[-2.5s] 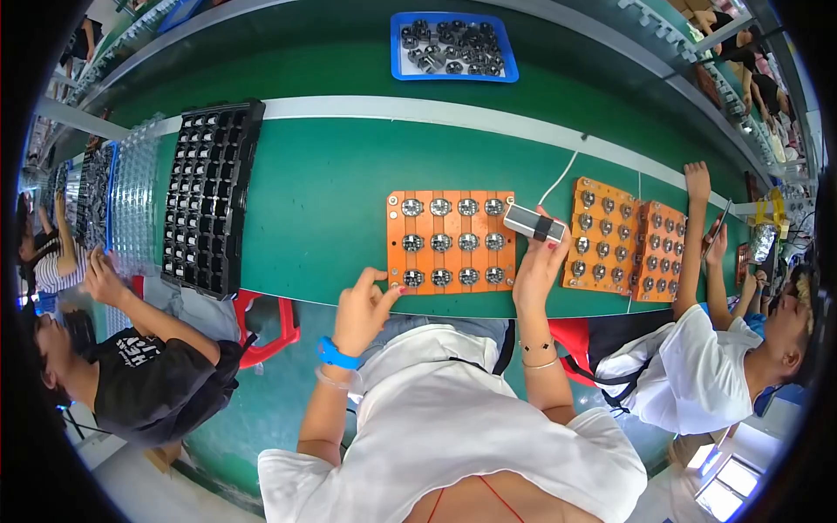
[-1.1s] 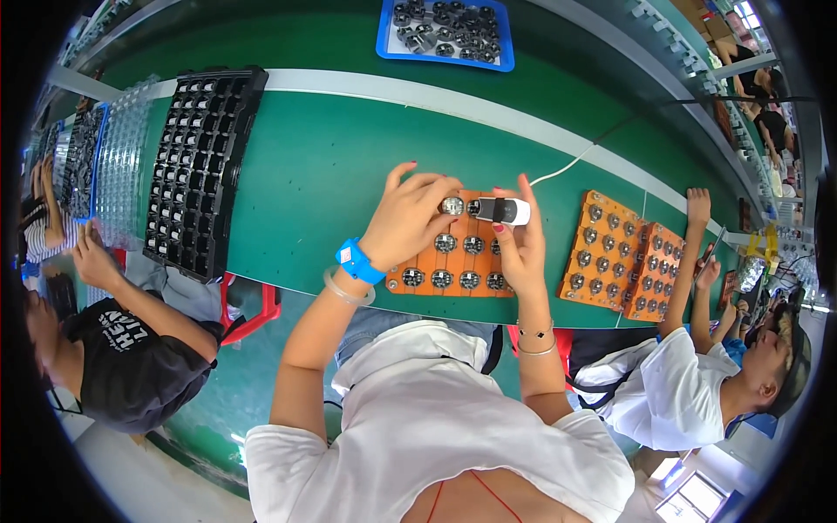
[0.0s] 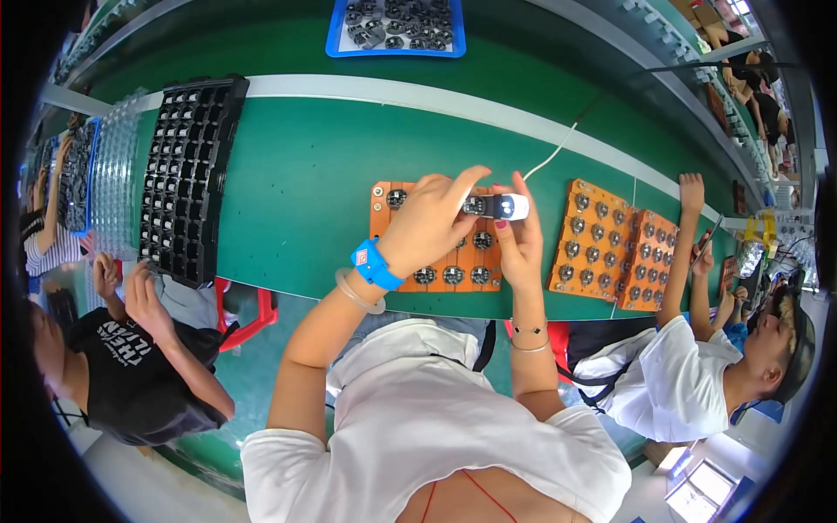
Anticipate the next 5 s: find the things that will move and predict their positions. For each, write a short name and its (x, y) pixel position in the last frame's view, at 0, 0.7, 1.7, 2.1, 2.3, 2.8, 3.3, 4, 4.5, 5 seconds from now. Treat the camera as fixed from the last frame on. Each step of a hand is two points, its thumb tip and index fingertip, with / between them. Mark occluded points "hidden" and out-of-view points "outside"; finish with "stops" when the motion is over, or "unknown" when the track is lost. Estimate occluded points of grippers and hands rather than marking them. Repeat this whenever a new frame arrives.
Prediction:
white and black corded tester: (504, 207) (524, 209) (513, 248) (556, 241) (545, 256) (548, 253) (578, 255) (548, 257) (528, 250) (503, 254)
small round circuit board: (481, 239) hidden (489, 244) (491, 242) (494, 245) (504, 254) (508, 254) (514, 254) (483, 239) (483, 239)
left hand: (472, 218)/(483, 178) (496, 224)/(514, 184) (493, 256)/(504, 229) (490, 255)/(504, 232) (494, 258)/(506, 239) (510, 274)/(516, 264) (520, 281)/(544, 254) (513, 265)/(536, 218) (460, 249)/(478, 213) (472, 260)/(485, 212)
right hand: (497, 217)/(516, 175) (517, 221)/(535, 182) (508, 259)/(523, 223) (561, 252)/(573, 222) (531, 263)/(550, 231) (553, 257)/(560, 226) (582, 259)/(592, 236) (537, 265)/(559, 243) (518, 261)/(540, 231) (480, 268)/(500, 238)

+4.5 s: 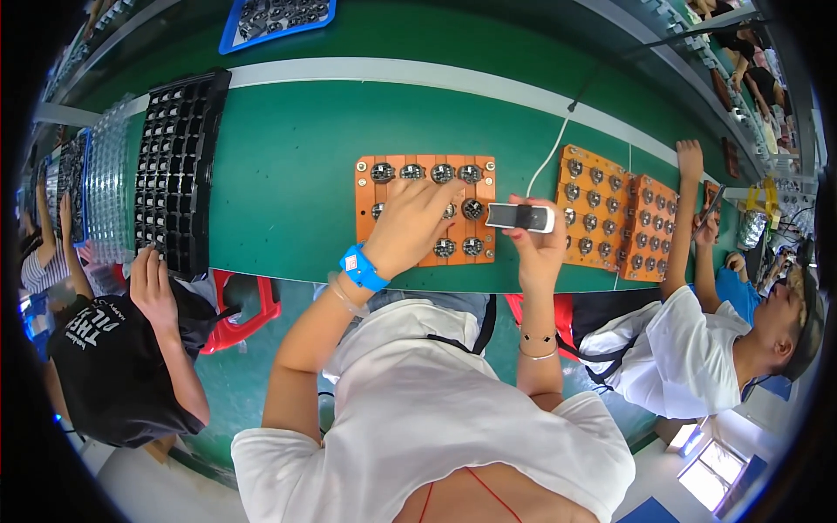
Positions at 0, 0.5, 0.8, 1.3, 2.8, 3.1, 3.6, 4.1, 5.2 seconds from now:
white and black corded tester: (519, 217) (493, 223) (507, 219) (468, 226) (461, 247) (434, 259) (465, 252) (461, 262) (518, 254)
small round circuit board: (414, 211) (416, 211) (417, 211) (434, 216) (415, 210) stops
left hand: (449, 221)/(464, 182) (461, 230)/(470, 179) (426, 229)/(432, 183) (434, 234)/(434, 193) (381, 260)/(371, 231) (401, 269)/(390, 245) (397, 261)/(393, 232) (429, 267)/(429, 241) (449, 259)/(461, 229)
right hand: (510, 230)/(530, 198) (470, 238)/(489, 206) (493, 233)/(514, 200) (446, 242)/(463, 206) (443, 264)/(463, 223) (418, 281)/(426, 242) (447, 266)/(467, 233) (443, 274)/(453, 243) (505, 264)/(527, 231)

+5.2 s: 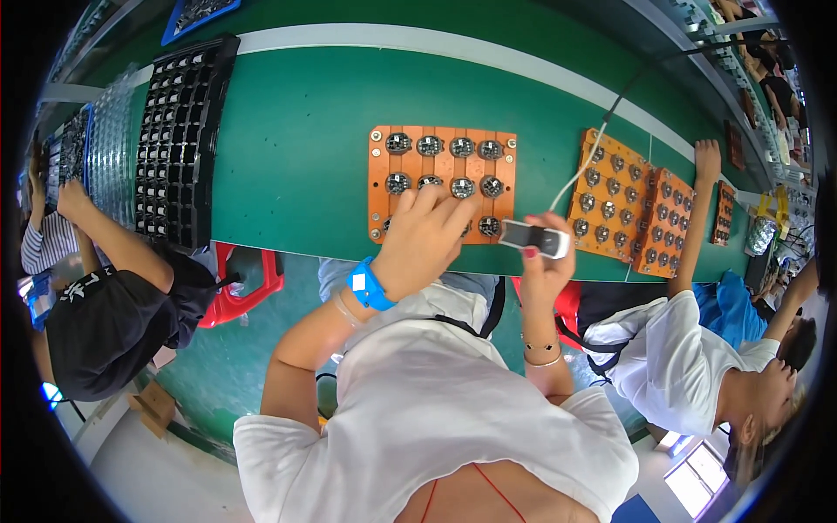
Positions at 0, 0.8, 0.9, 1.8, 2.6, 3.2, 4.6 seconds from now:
white and black corded tester: (535, 238) (569, 249) (580, 253) (608, 248) (604, 215) (514, 168) (499, 144)
dark orange tray of round circuit boards: (442, 186) (442, 186) (443, 185) (496, 16) outside stops
yellow-orange tray of round circuit boards: (611, 196) (611, 196) (611, 196) (601, 197) (559, 176) (439, 180) (438, 178)
small round circuit board: (398, 143) (398, 143) (396, 142) outside outside hidden hidden
small round circuit board: (429, 145) (429, 145) (429, 145) outside outside hidden hidden
small round circuit board: (460, 146) (460, 146) (461, 146) outside outside hidden hidden
small round circuit board: (489, 149) (489, 149) (489, 148) outside outside hidden hidden
small round circuit board: (490, 186) (490, 186) (490, 185) (536, 17) outside hidden hidden
small round circuit board: (462, 188) (462, 188) (462, 185) (513, 12) outside hidden hidden
small round circuit board: (429, 184) (429, 184) (429, 185) (486, 7) outside hidden hidden
small round circuit board: hidden (397, 225) (394, 226) hidden (458, 6) hidden hidden
small round circuit board: hidden hidden hidden (489, 30) (485, 11) hidden hidden
left hand: (463, 239)/(477, 208) (491, 243)/(507, 211) (486, 242)/(502, 210) (479, 50)/outside (502, 155)/(517, 143) (389, 148)/(390, 120) (443, 157)/(444, 113)
right hand: (521, 247)/(545, 215) (559, 256)/(571, 228) (579, 260)/(583, 232) (622, 254)/(621, 230) (620, 221)/(611, 200) (497, 182)/(518, 149) (480, 159)/(501, 116)

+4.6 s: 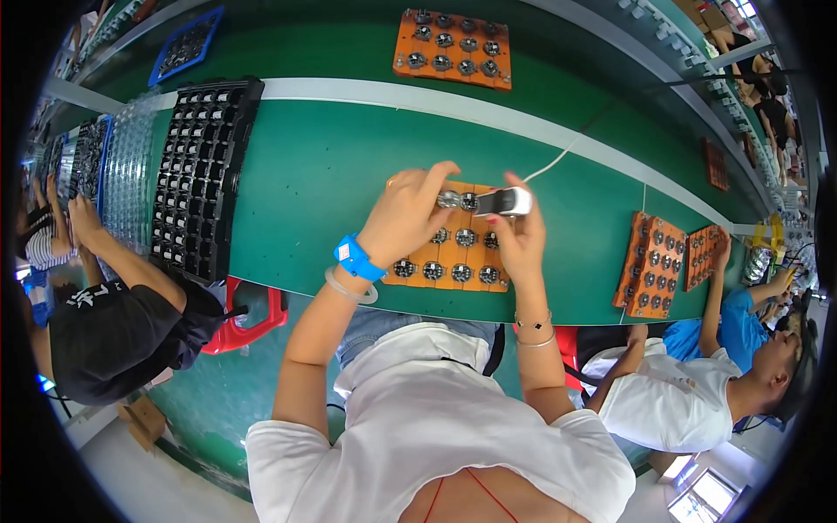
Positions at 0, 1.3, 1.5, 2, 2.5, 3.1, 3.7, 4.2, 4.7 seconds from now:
white and black corded tester: (504, 203) (538, 207) (546, 214) (529, 247) (545, 249) (514, 245) (474, 245) stops
left hand: (453, 214)/(455, 174) (508, 219)/(518, 186) (497, 217)/(509, 186) (497, 254)/(506, 229) (474, 250)/(490, 218) (464, 250)/(474, 213) (453, 256)/(457, 220) (410, 246)/(413, 206) (419, 248)/(415, 207)
right hand: (486, 216)/(506, 177) (521, 218)/(545, 181) (538, 223)/(560, 190) (515, 257)/(533, 225) (536, 260)/(551, 231) (502, 259)/(520, 228) (466, 258)/(470, 227) (463, 259)/(471, 227) (457, 261)/(466, 231)

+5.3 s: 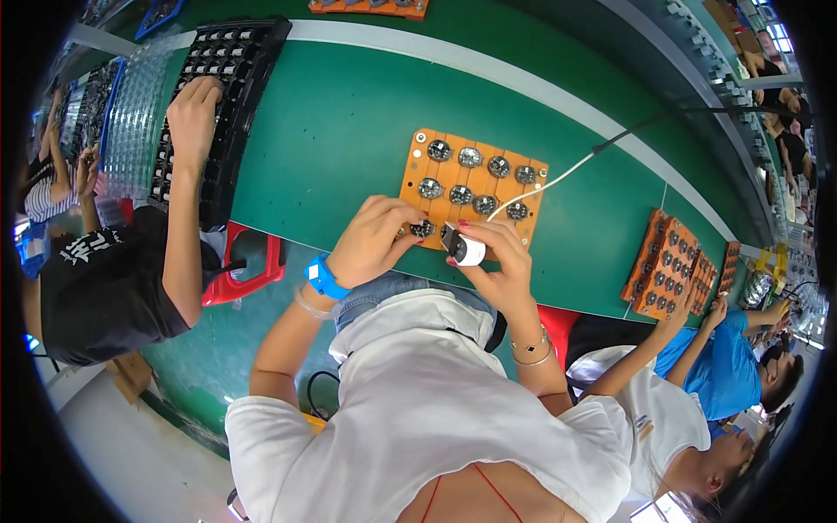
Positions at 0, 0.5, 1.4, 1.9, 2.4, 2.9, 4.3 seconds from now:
white and black corded tester: (463, 246) (469, 248) (513, 252) (499, 257) (525, 264) (560, 263) (636, 310)
yellow-orange tray of round circuit boards: (472, 194) (472, 194) (472, 194) (472, 194) (472, 194) (472, 194) (541, 100)
small round circuit board: (451, 235) (451, 235) (451, 235) (468, 244) hidden hidden hidden
small round circuit board: (479, 240) (479, 240) (479, 240) (489, 247) (500, 254) hidden hidden
left hand: (417, 241)/(421, 219) (424, 249)/(425, 241) (438, 246)/(450, 225) (460, 254)/(468, 228) (488, 261)/(497, 241) (500, 257)/(509, 239) (494, 135)/(501, 68)
right hand: (455, 259)/(464, 228) (457, 263)/(469, 231) (495, 266)/(519, 234) (486, 267)/(503, 238) (512, 274)/(530, 245) (544, 274)/(566, 248) (644, 323)/(642, 306)

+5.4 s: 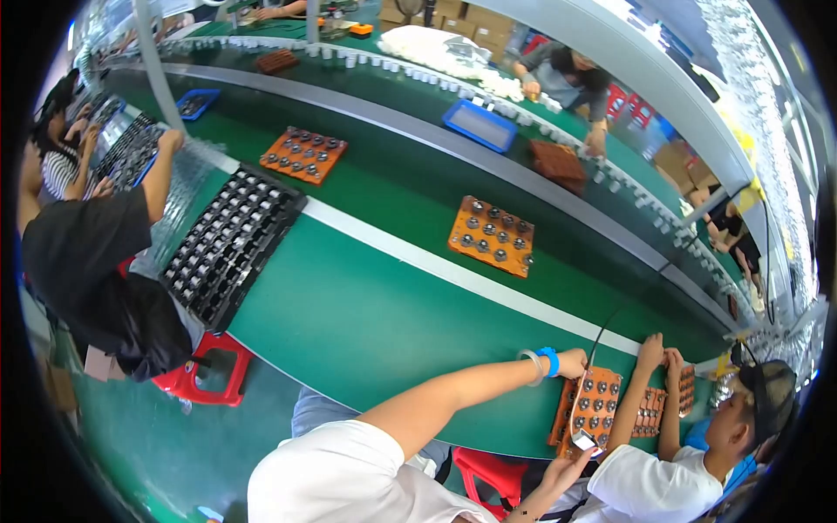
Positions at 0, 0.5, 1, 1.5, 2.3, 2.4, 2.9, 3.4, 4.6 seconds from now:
white and black corded tester: (586, 443) (587, 429) (561, 402) (510, 374) (463, 355) (455, 355) (462, 355) (459, 362) (511, 380)
orange tray of round circuit boards: (592, 409) (584, 385) (490, 365) (440, 378) (416, 381) stops
small round circuit board: hidden hidden hidden (401, 389) (405, 338) (407, 339) (406, 337) hidden (402, 337)
left hand: (585, 378)/(579, 377) (556, 354)/(562, 349) (447, 350)/(454, 331) (384, 396)/(389, 375) (398, 346)/(410, 323) (402, 348)/(415, 328) (408, 350)/(424, 319) (432, 361)/(450, 332) (458, 365)/(481, 343)
right hand: (595, 451)/(592, 435) (588, 437)/(581, 419) (573, 418)/(564, 387) (519, 384)/(520, 366) (454, 366)/(469, 345) (449, 366)/(461, 344) (449, 364)/(466, 343) (449, 369)/(462, 348) (506, 387)/(522, 370)

